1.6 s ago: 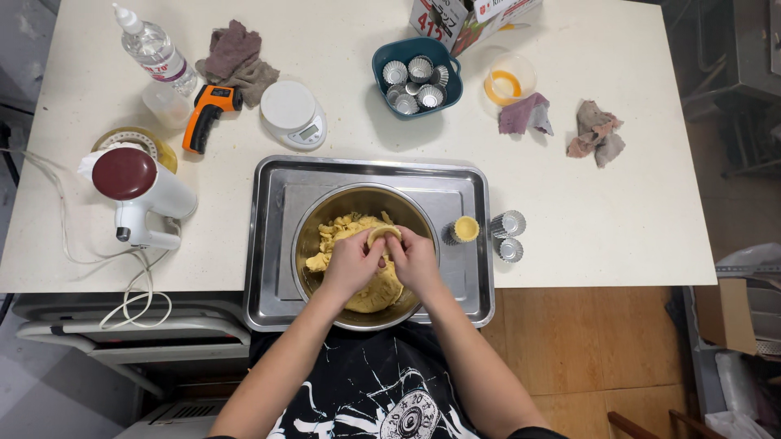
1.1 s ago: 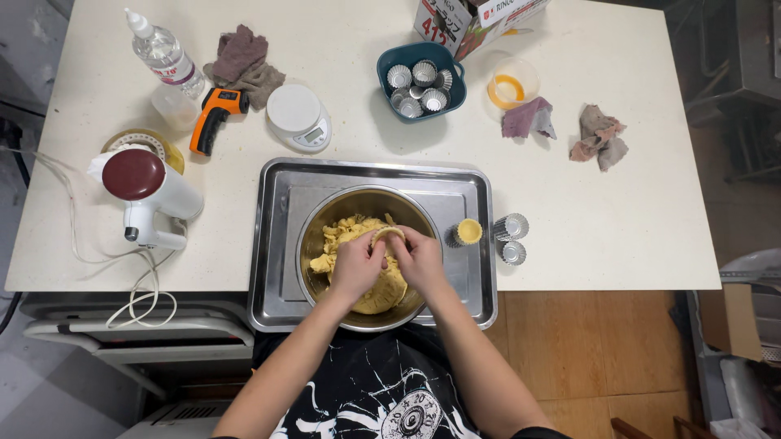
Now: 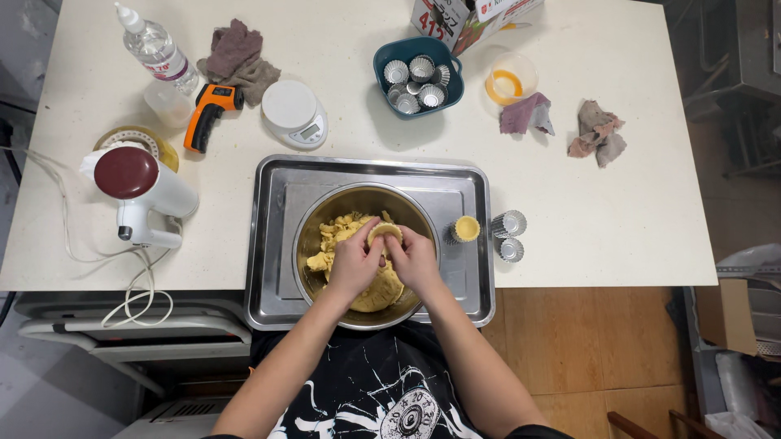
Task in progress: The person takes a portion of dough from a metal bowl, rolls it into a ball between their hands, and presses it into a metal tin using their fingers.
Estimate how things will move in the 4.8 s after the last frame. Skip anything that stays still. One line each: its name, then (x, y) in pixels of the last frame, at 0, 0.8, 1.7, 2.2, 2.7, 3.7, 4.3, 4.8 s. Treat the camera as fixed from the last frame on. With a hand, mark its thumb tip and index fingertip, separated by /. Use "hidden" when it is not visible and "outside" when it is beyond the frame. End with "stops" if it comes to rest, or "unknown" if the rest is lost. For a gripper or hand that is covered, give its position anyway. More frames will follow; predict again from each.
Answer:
fluted metal tart tin lined with dough: (384, 237) (386, 242) (384, 243) (383, 240) (383, 248) (394, 250) (388, 255) (387, 252)
left hand: (379, 237)/(382, 220) (382, 243)/(383, 227) (381, 242)/(388, 230) (379, 241)/(384, 229) (361, 230)/(380, 233) (360, 230)/(360, 219) (368, 230)/(365, 252) (380, 242)/(363, 256)
right hand: (386, 236)/(383, 234) (388, 242)/(384, 235) (389, 240)/(384, 229) (386, 243)/(383, 227) (381, 251)/(374, 244) (387, 250)/(382, 238) (384, 253)/(376, 247) (380, 253)/(377, 242)

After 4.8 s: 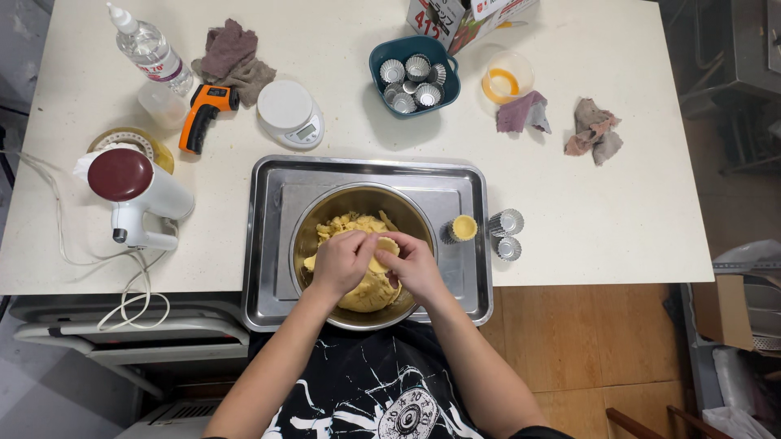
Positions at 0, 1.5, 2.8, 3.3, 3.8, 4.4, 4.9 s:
left hand: (378, 239)/(361, 254) (383, 239)/(366, 252) (361, 229)/(356, 243) (368, 234)/(368, 250) (363, 226)/(396, 231) (369, 233)/(383, 227) (373, 235)/(388, 232)

